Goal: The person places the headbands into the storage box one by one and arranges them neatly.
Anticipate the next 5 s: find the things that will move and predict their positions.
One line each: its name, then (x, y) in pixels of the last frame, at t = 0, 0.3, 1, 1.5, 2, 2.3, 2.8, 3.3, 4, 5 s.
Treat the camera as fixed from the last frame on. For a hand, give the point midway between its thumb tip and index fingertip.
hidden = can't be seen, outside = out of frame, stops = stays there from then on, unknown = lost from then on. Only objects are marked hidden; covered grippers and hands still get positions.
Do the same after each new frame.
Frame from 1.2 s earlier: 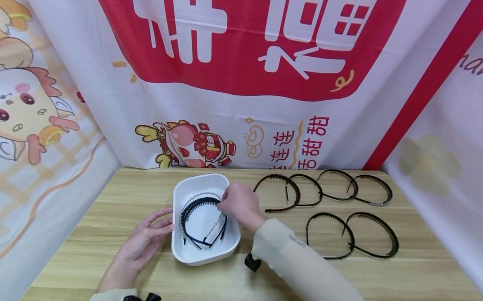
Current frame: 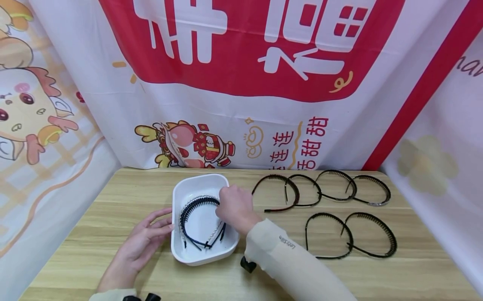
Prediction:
right hand: (219, 208) (219, 210) (217, 207) (218, 204) (255, 210) (281, 210) (321, 212) (358, 218) (382, 233) (383, 240)

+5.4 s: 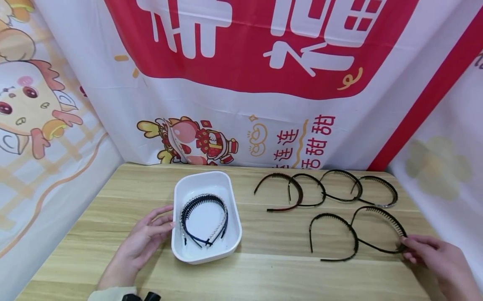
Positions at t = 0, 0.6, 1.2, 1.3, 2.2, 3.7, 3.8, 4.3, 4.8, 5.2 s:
black toothed headband: (379, 230) (374, 221) (370, 220) (369, 221) (355, 222) (324, 204) (319, 202) (293, 195) (272, 195) (258, 195)
right hand: (396, 237) (392, 230) (388, 228) (387, 228) (373, 227) (342, 206) (336, 203) (310, 192) (290, 190) (275, 190)

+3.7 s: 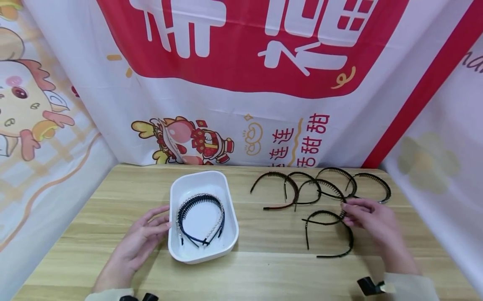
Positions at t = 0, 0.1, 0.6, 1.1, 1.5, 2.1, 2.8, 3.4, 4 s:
black toothed headband: (320, 201) (314, 199) (289, 194) (269, 194) (255, 194) (233, 198) (204, 206) (199, 212) (199, 213)
right hand: (337, 203) (331, 200) (306, 190) (286, 188) (272, 189) (249, 190) (220, 193) (214, 198) (214, 200)

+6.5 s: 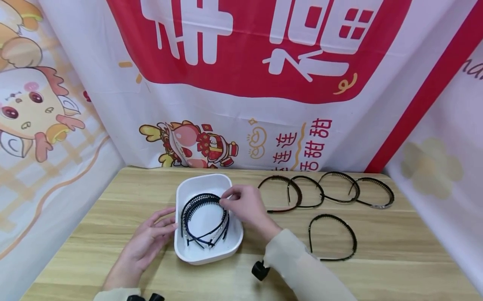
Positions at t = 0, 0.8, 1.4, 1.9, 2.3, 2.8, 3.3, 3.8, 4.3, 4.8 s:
right hand: (218, 200) (257, 203) (287, 209) (309, 214) (329, 216) (349, 225) (349, 233) stops

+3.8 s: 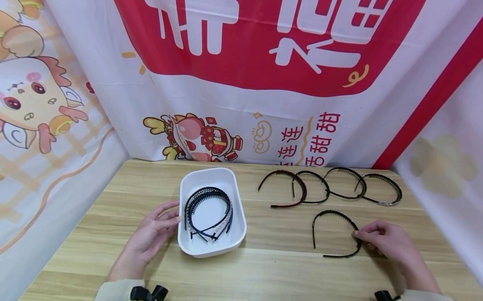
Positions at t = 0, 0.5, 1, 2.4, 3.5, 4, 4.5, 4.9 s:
thin black headband: (337, 233) (337, 234) (337, 234) (336, 232) (336, 231) (324, 221) (297, 210) (275, 205)
right hand: (353, 232) (351, 233) (352, 233) (352, 231) (350, 230) (339, 218) (311, 202) (287, 193)

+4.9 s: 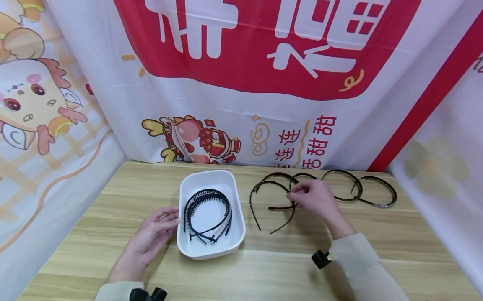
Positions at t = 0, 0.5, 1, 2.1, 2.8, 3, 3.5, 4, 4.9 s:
thin black headband: (272, 207) (250, 203) (228, 201) (209, 210) stops
right hand: (285, 194) (263, 189) (240, 186) (217, 190) (215, 191) (216, 191) (217, 191) (217, 191) (224, 186)

